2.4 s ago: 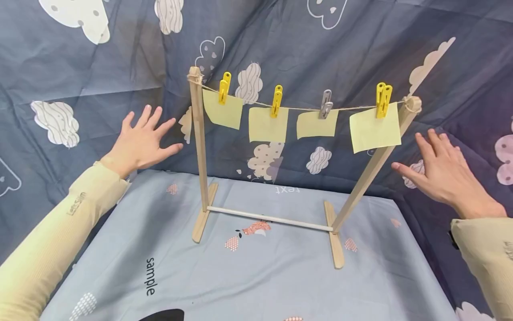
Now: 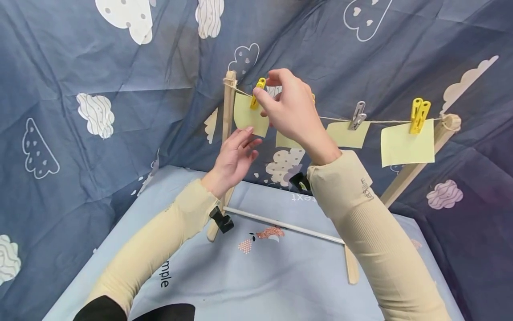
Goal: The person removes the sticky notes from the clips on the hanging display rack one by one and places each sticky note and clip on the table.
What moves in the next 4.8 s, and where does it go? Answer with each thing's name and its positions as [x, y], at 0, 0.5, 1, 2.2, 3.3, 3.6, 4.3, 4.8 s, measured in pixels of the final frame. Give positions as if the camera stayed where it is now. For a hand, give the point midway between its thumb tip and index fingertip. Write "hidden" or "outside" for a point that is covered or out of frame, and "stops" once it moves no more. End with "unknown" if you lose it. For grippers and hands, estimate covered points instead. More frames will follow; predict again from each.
yellow sticky note: [250, 116] [250, 119] [248, 120] hidden [258, 122] [258, 123] [235, 123] [233, 142]
yellow clothespin: [258, 93] [257, 95] [256, 96] [259, 95] [268, 80] [277, 78] [326, 80] [352, 110]
right hand: [269, 82] [265, 80] [258, 88] [262, 86] [274, 68] [283, 68] [330, 83] [365, 115]

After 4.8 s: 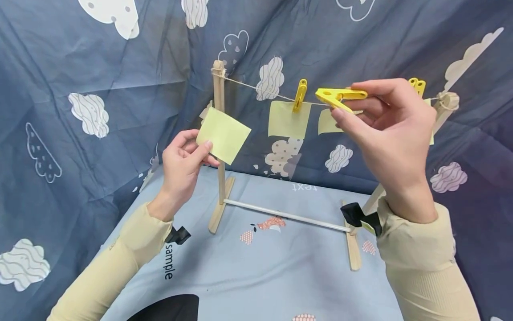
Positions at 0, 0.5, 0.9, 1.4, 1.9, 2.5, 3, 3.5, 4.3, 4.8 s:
yellow sticky note: [224, 136] [212, 156] [214, 186] [216, 213] [218, 226] [227, 249] [225, 252] stops
yellow clothespin: [340, 97] [366, 137] [380, 176] [381, 214] [364, 244] [325, 265] [325, 272] stops
left hand: [217, 140] [208, 161] [210, 180] [220, 204] [224, 219] [234, 241] stops
right hand: [353, 102] [385, 143] [396, 183] [396, 218] [377, 246] [337, 267] [335, 274] [334, 280] [334, 282] [332, 274]

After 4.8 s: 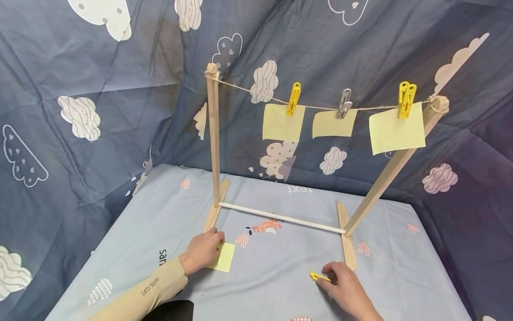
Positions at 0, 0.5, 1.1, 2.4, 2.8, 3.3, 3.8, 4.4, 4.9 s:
yellow sticky note: [284, 123] [284, 123] [284, 123] [284, 123] [283, 125] [281, 127] [279, 129] [279, 130] [278, 135]
left hand: [228, 244] [242, 234] [243, 166] [286, 131] [291, 133] [287, 133] [284, 134] [284, 135] [284, 140]
right hand: [328, 276] [330, 253] [342, 199] [310, 102] [306, 91] [302, 90] [298, 95] stops

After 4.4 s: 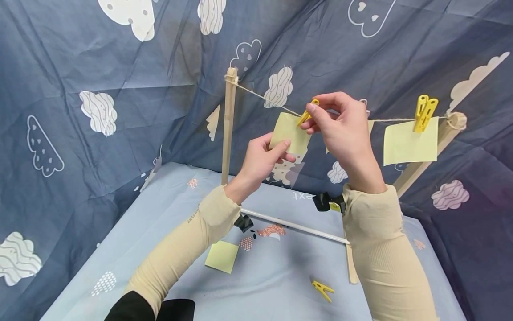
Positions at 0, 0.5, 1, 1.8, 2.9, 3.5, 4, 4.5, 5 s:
yellow sticky note: [291, 136] [290, 140] [291, 143] [289, 146] [269, 166] [258, 190] [256, 218] [257, 237] [258, 257]
yellow clothespin: [308, 112] [308, 111] [314, 105] [321, 103] [399, 142] [416, 183] [405, 222] [371, 242] [342, 254]
left hand: [298, 141] [297, 145] [296, 150] [294, 153] [271, 172] [259, 194] [256, 219] [256, 238] [256, 253]
right hand: [317, 104] [319, 102] [325, 97] [335, 94] [419, 137] [438, 180] [420, 216] [380, 236] [347, 252]

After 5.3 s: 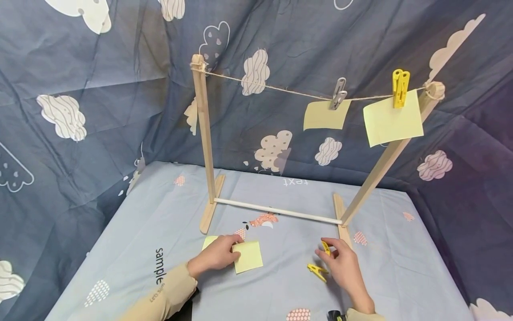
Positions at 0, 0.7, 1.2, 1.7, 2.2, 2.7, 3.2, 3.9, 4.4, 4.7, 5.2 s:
left hand: [249, 249] [254, 247] [255, 245] [258, 250] [263, 249] [275, 204] [284, 149] [319, 128] [332, 127] [331, 126] [327, 126]
right hand: [327, 245] [321, 248] [321, 249] [322, 250] [322, 247] [331, 225] [349, 172] [350, 94] [346, 82] [344, 84] [339, 91]

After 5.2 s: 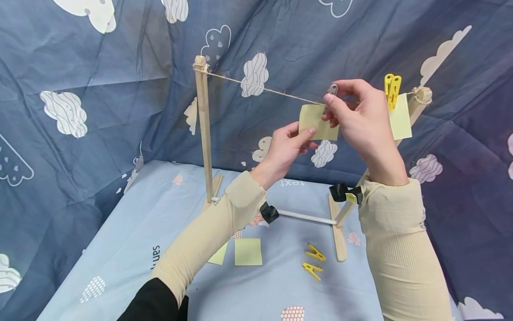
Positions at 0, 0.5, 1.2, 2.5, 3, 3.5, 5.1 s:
yellow sticky note: [318, 122] [317, 124] [314, 125] [313, 123] [299, 130] [274, 144] [188, 245]
gray clothespin: [330, 96] [330, 100] [328, 100] [339, 90] [353, 100] [381, 125] [369, 255]
left hand: [323, 127] [322, 128] [318, 130] [315, 130] [303, 137] [280, 150] [195, 241]
right hand: [334, 93] [335, 94] [336, 88] [355, 75] [370, 88] [401, 119] [381, 247]

